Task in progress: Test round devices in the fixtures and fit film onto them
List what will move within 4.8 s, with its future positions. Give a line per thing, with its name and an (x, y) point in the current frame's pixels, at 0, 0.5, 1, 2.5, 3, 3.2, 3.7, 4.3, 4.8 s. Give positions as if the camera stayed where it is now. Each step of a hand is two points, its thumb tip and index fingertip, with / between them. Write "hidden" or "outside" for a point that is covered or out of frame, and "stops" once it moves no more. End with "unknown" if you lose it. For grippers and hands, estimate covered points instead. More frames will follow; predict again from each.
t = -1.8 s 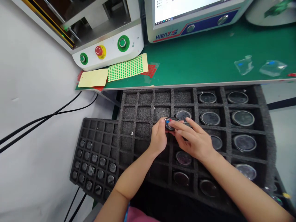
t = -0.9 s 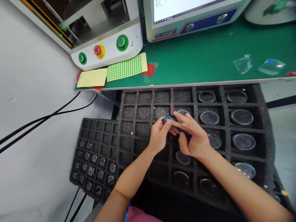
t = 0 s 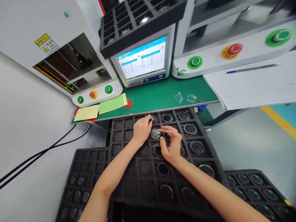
round black smartwatch body: (80, 181) (80, 181) (80, 181) (80, 181) (78, 187) (79, 187) (103, 166) (141, 157) (138, 155)
clear film with blue tab: hidden hidden hidden hidden hidden hidden (102, 165) (145, 155) (159, 108)
left hand: (151, 123)/(152, 121) (144, 128)/(145, 120) (95, 161)/(97, 159) (107, 155)/(108, 149) (83, 183)/(81, 182) (81, 181)/(79, 180) (91, 164)/(105, 158) (135, 158)/(145, 150) (133, 158)/(142, 147)
right hand: (161, 137)/(164, 132) (161, 139)/(164, 133) (160, 141)/(167, 139) unknown

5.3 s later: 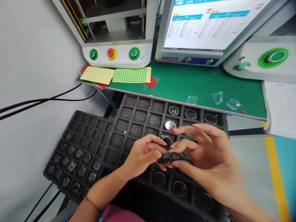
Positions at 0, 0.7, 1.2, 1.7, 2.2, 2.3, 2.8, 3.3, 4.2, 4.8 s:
round black smartwatch body: (169, 158) (175, 161) (179, 165) (178, 165) (178, 160) (181, 152) (175, 158) (182, 162) (187, 168) (186, 163)
small red sticker: (173, 131) (181, 154) (188, 173) (186, 173) (183, 164) (183, 150) hidden hidden hidden (183, 155)
left hand: (162, 160)/(166, 146) (179, 189)/(178, 146) (182, 184)/(187, 153) (183, 186)/(191, 155) (184, 181)/(188, 151) (182, 169)/(189, 146) (180, 151)/(175, 159) (190, 169)/(190, 170) (192, 176)/(192, 173) (180, 150)/(186, 169)
right hand: (175, 159)/(192, 130) (189, 156)/(201, 156) (183, 176)/(195, 167) (182, 173)/(193, 164) (184, 163)/(191, 161) (198, 159)/(196, 157) (186, 155)/(181, 145) (186, 155)/(184, 147) (188, 162)/(200, 148) (182, 170)/(202, 145)

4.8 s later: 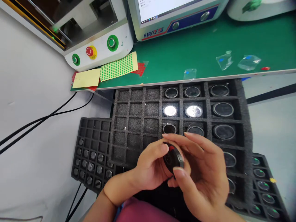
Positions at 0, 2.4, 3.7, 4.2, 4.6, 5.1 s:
round black smartwatch body: (173, 158) (151, 123) stops
round black smartwatch body: (81, 142) (83, 134) (126, 119) (130, 125) (134, 128) (134, 128)
small red sticker: (171, 148) (154, 121) stops
left hand: (166, 144)/(178, 162) (89, 129)/(95, 128) (131, 121)/(140, 116) (134, 126)/(143, 122) (139, 131)/(145, 124) (140, 132)/(146, 124)

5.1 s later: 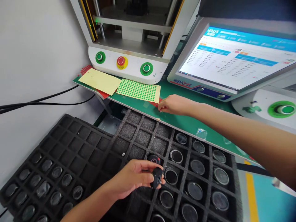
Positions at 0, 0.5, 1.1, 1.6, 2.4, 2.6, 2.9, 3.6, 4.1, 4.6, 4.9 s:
round black smartwatch body: (157, 178) (161, 185) outside outside outside outside outside outside outside outside outside
small red sticker: hidden (167, 111) (194, 199) outside outside outside outside outside outside hidden hidden
left hand: (159, 183)/(163, 171) (162, 206)/(163, 173) outside/(174, 209) outside outside unknown
right hand: (162, 110)/(161, 113) (166, 115)/(167, 116) outside/(190, 196) outside outside outside outside outside outside outside outside

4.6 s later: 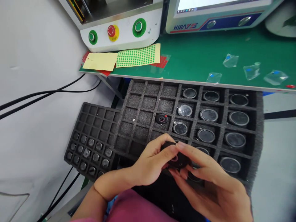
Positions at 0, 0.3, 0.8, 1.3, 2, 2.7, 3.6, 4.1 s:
round black smartwatch body: (161, 119) (161, 119) (161, 119) (161, 119) (161, 119) (161, 119) (159, 119) (157, 111)
round black smartwatch body: (176, 156) (180, 160) (182, 167) (185, 172) (181, 169) (180, 166) (275, 190) (275, 157)
left hand: (182, 145)/(174, 154) (178, 149)/(178, 155) (175, 147)/(186, 166) (178, 151)/(192, 170) (173, 151)/(187, 170) (175, 144)/(190, 173) (159, 123)/(162, 113) (158, 117)/(158, 112)
right hand: (173, 170)/(184, 179) (182, 174)/(204, 179) (176, 177)/(208, 164) (181, 185)/(210, 164) (172, 179)/(219, 147) (177, 176)/(218, 154) (268, 205)/outside (279, 169)/outside

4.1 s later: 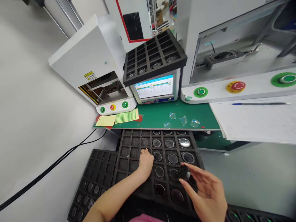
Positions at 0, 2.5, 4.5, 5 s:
round black smartwatch body: (146, 152) (152, 112) hidden hidden
round black smartwatch body: (184, 173) (171, 106) (223, 50) (216, 52)
round black smartwatch body: (223, 56) (206, 102) (203, 115) (203, 115)
left hand: (148, 156)/(148, 152) (143, 117)/(147, 112) unknown
right hand: (180, 178)/(195, 173) (205, 109)/(203, 107) (217, 59)/(227, 50) (230, 39)/(231, 43)

